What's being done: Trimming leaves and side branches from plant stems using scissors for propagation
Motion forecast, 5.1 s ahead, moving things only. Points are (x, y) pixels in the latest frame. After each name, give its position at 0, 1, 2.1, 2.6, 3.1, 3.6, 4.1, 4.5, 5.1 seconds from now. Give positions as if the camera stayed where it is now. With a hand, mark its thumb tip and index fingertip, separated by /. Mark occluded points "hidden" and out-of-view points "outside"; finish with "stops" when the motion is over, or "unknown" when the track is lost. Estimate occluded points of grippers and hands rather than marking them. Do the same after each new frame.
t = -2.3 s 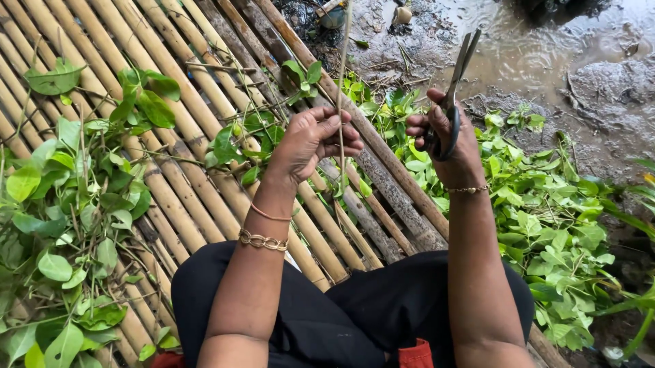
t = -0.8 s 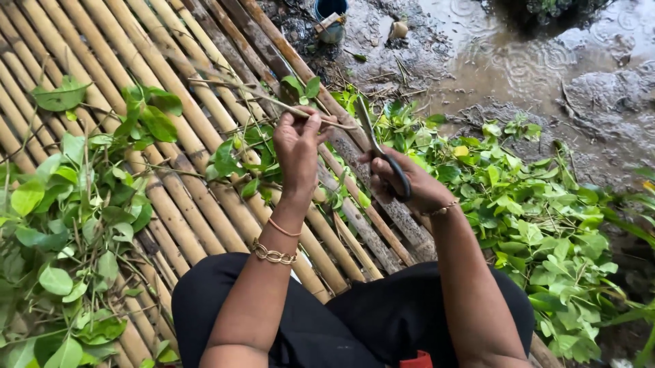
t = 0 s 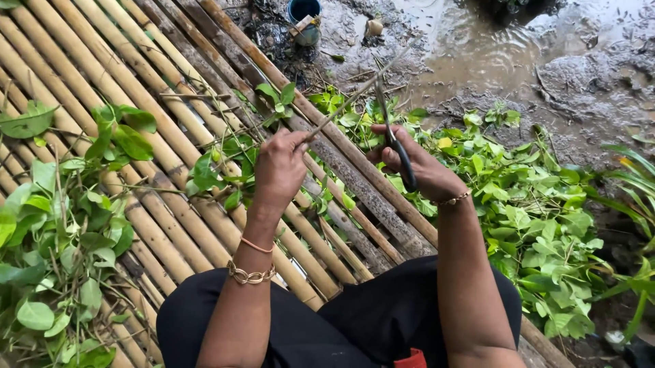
black-handled scissors: (391, 138) (382, 142) (387, 134) (371, 125) (433, 131) (414, 114) (409, 115) (377, 138) (442, 109)
long bare brownish stem: (322, 125) (319, 120) (304, 137) (282, 113) hidden hidden hidden hidden hidden
thin sprig with oval leaves: hidden hidden hidden hidden hidden hidden (258, 163) (318, 174) (378, 155)
left hand: (300, 148)/(312, 142) (289, 144)/(302, 138) (282, 148)/(295, 144) (297, 130)/(306, 125) (290, 131)/(281, 108) (255, 155)/(250, 141) (265, 159)/(246, 140) (315, 164)/(317, 148) (339, 149)/(350, 150)
right hand: (380, 151)/(372, 131) (377, 159)/(366, 141) (385, 144)/(373, 140) (351, 158)/(355, 130) (410, 122)/(426, 107) (392, 130)/(408, 111) (382, 129)/(401, 108) (372, 167)/(367, 128) (406, 132)/(411, 100)

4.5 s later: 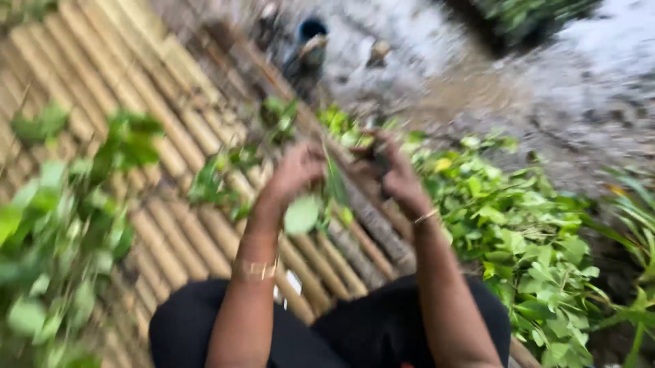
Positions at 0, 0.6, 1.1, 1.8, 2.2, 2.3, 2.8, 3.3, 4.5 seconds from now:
black-handled scissors: (379, 151) (439, 127) (404, 151) (369, 160) (403, 149) (403, 130) (453, 119) (443, 127) (395, 162)
thin sprig with oval leaves: (322, 184) (379, 167) (350, 139) (363, 111) hidden hidden hidden hidden hidden
left hand: (320, 175)/(322, 160) (343, 159)/(353, 162) (330, 157)/(336, 156) (324, 153)/(330, 151) (340, 152)/(345, 150) (347, 158)/(349, 160) (288, 166)/(294, 156) (297, 156)/(300, 150) (330, 149)/(331, 144)
right hand: (372, 177)/(369, 141) (406, 147)/(412, 117) (387, 151)/(385, 142) (361, 174)/(354, 158) (386, 141)/(384, 138) (379, 146)/(385, 125) (428, 138)/(444, 113) (434, 140)/(443, 128) (380, 157)/(380, 148)

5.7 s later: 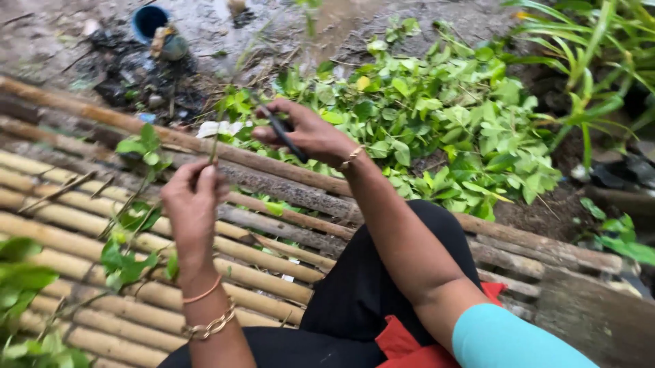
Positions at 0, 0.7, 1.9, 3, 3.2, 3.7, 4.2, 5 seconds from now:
black-handled scissors: (274, 125) (277, 97) (253, 151) (252, 127) (257, 135) (277, 161) (291, 147) (282, 134)
thin sprig with small leafy tip: (227, 107) (216, 163) hidden (263, 184) (214, 160) hidden hidden hidden
bunch of leafy vine cuttings: outside outside outside outside outside outside outside (99, 274)
left hand: (209, 169)/(210, 161) (213, 171)/(216, 163) (195, 173)/(191, 164) (255, 166)/(240, 142) (230, 179)/(221, 171) outside outside (128, 301)/(57, 282)
right hand: (255, 137)/(258, 118) (252, 126)/(260, 92) (248, 177)/(234, 155) (249, 165)/(242, 132) (263, 168)/(245, 143) (279, 178)/(263, 158) (297, 168)/(283, 143) (281, 156)/(272, 127)

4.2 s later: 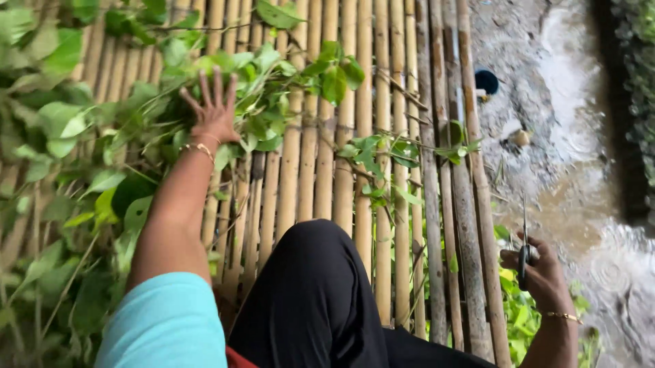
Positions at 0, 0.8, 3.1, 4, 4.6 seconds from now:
black-handled scissors: (525, 245) (552, 241) (594, 302) (588, 282) (637, 276)
bunch of leafy vine cuttings: (235, 102) (356, 126) (379, 146) stops
long green stem with leafy tip: hidden hidden (644, 113) (595, 186) (586, 208)
left hand: (240, 142)/(231, 76) (334, 154)/(338, 97) (573, 4)/(571, 3) (494, 146)/(502, 149) (484, 164)/(493, 169)
right hand: (508, 258)/(521, 234) (531, 247)/(548, 226) (573, 294)/(585, 280) (585, 289)/(578, 254) (625, 283)/(617, 245)

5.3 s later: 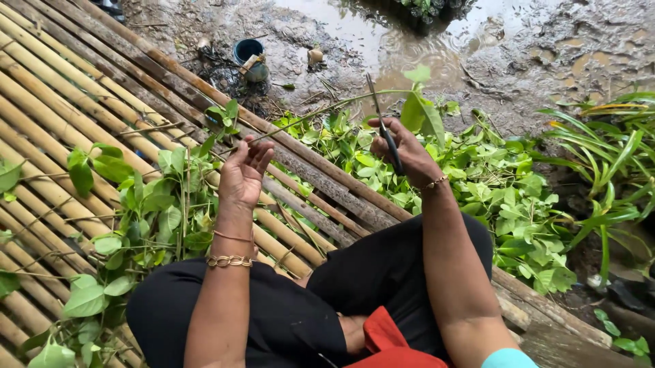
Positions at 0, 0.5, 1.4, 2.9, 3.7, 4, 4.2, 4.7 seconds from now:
black-handled scissors: (384, 130) (399, 121) (366, 166) (373, 139) (359, 119) (357, 122) (360, 117) (365, 123)
long green stem with leafy tip: (327, 108) (327, 109) (305, 114) (334, 120) hidden hidden hidden hidden
left hand: (242, 142)/(251, 138) (244, 148)/(245, 145) (273, 140)/(276, 139) (325, 123)/(331, 126) (251, 198)/(255, 200) (250, 210)/(241, 207) (246, 198)/(243, 200) (134, 153)/(133, 155)
right hand: (370, 140)/(368, 123) (387, 127)/(385, 118) (348, 167)/(351, 153) (357, 141)/(365, 136) (348, 127)/(353, 118) (345, 129)/(352, 122) (346, 126)/(353, 116) (348, 129)/(360, 121)

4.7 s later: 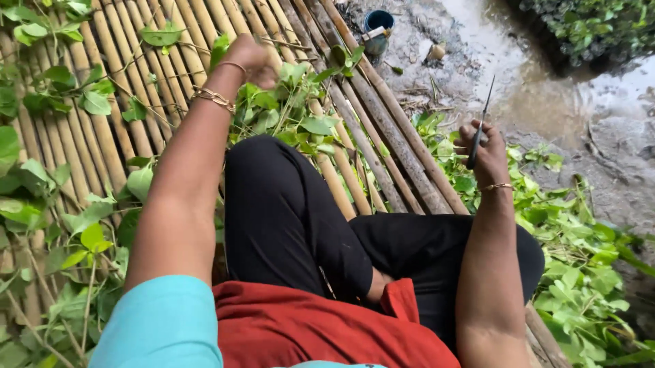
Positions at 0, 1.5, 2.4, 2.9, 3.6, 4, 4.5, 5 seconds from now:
black-handled scissors: (480, 128) (454, 125) (465, 111) (400, 128) (405, 125) (405, 125) (427, 133) (507, 129)
bare green stem: hidden hidden (393, 165) (350, 78) (360, 83) (361, 84) hidden hidden
left hand: (267, 60)/(265, 62) (301, 68)/(302, 65) (409, 142)/(411, 138) (356, 78)/(354, 77) (376, 87)/(374, 88) (376, 87)/(375, 88) (395, 120)/(393, 113) (283, 109)/(285, 107)
right hand: (462, 126)/(474, 125) (437, 130)/(443, 120) (439, 114)/(451, 102) (405, 133)/(389, 131) (409, 126)/(391, 129) (407, 128)/(392, 131) (408, 137)/(422, 116) (481, 122)/(505, 121)

